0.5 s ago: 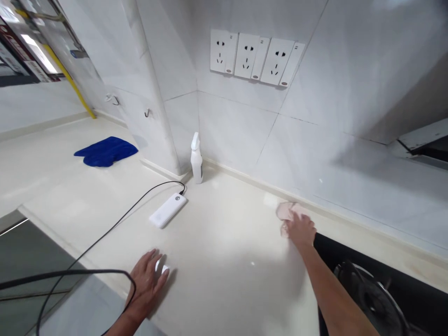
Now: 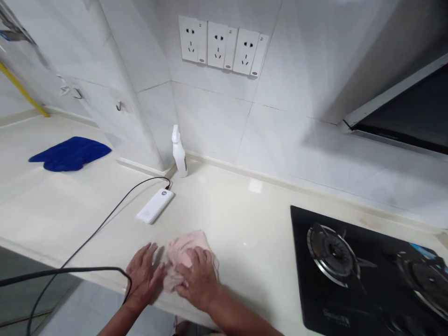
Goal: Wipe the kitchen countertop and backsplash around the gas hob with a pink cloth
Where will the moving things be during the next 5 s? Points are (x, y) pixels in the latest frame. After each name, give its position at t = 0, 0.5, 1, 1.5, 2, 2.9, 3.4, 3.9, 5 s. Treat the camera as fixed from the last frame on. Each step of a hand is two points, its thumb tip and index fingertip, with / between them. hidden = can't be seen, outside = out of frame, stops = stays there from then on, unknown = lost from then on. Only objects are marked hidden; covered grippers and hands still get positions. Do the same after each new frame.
pink cloth: (189, 257) (276, 216) (232, 267) (266, 291) (281, 305) (256, 194) (182, 228) (213, 227) (162, 287)
left hand: (159, 261)/(157, 247) (162, 260)/(162, 248) (163, 258)/(164, 248) (164, 257)/(165, 248) (165, 259)/(167, 251) (161, 267)/(162, 253) (158, 269)/(152, 252) (134, 274)/(136, 264) unknown
right hand: (177, 283)/(179, 261) (270, 225)/(272, 218) (226, 285)/(232, 273) (259, 303)/(263, 293) (275, 312)/(289, 306) (248, 194)/(254, 188) (163, 246)/(167, 228) (214, 247)/(214, 232) (155, 299)/(152, 293)

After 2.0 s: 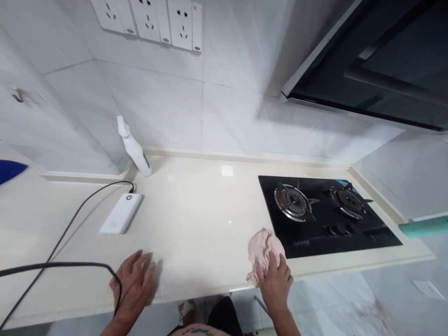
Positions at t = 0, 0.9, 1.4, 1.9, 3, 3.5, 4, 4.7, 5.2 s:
pink cloth: (265, 254) (227, 175) (160, 228) (194, 217) (154, 289) (270, 272) (215, 267) (237, 255) (228, 275)
left hand: (150, 263)/(150, 255) (147, 272)/(145, 259) (144, 275)/(132, 261) (115, 292)/(115, 282) unknown
right hand: (262, 261)/(271, 252) (220, 178)/(225, 171) (144, 253)/(143, 234) (199, 234)/(196, 221) (150, 303)/(144, 300) (282, 286)/(274, 281) (200, 270)/(203, 250) (222, 283)/(231, 251) (242, 278)/(248, 286)

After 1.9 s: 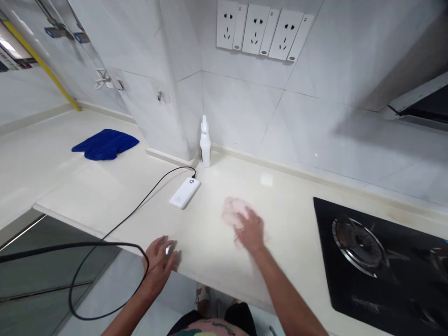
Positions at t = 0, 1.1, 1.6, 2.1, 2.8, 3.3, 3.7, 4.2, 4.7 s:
pink cloth: (237, 214) (195, 263) (308, 309) (250, 270) (273, 271) (263, 287) (269, 287) (286, 302) (263, 266)
right hand: (239, 232)/(238, 218) (192, 272)/(187, 268) (322, 334)/(312, 323) (235, 266)/(240, 249) (252, 291)/(267, 263) (279, 298)/(284, 310) (336, 310)/(324, 315) (373, 303)/(358, 304) (242, 248)/(255, 235)

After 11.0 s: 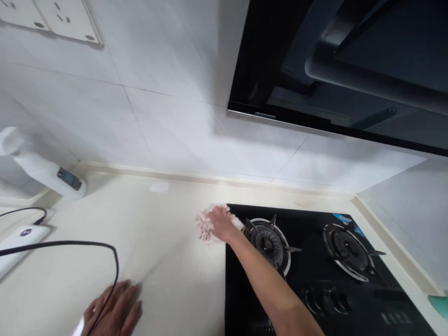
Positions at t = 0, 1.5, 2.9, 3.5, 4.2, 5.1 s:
pink cloth: (216, 223) (205, 202) (211, 231) (135, 198) (159, 195) outside
left hand: (133, 306)/(135, 291) (64, 335)/(75, 313) outside/(44, 321) outside/(27, 322) outside/(6, 319) outside/(42, 309)
right hand: (211, 231)/(204, 218) (199, 208)/(206, 198) (204, 222)/(217, 212) (118, 204)/(127, 189) (152, 205)/(160, 190) outside

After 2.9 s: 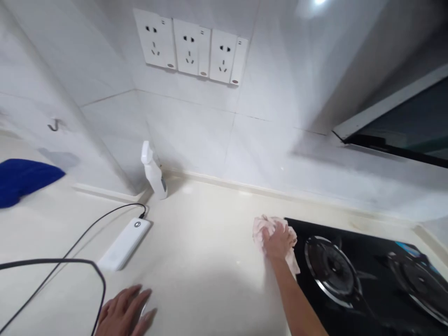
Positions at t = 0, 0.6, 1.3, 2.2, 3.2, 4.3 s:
pink cloth: (274, 239) (202, 199) (222, 198) outside outside (174, 318)
left hand: (146, 314)/(149, 295) (146, 318)/(147, 293) (139, 315)/(139, 288) (153, 310)/(154, 285) (133, 326)/(137, 303) outside/(115, 314)
right hand: (268, 229)/(277, 221) (191, 202)/(195, 189) (218, 207)/(222, 194) outside (248, 330)/(276, 315) outside/(144, 311)

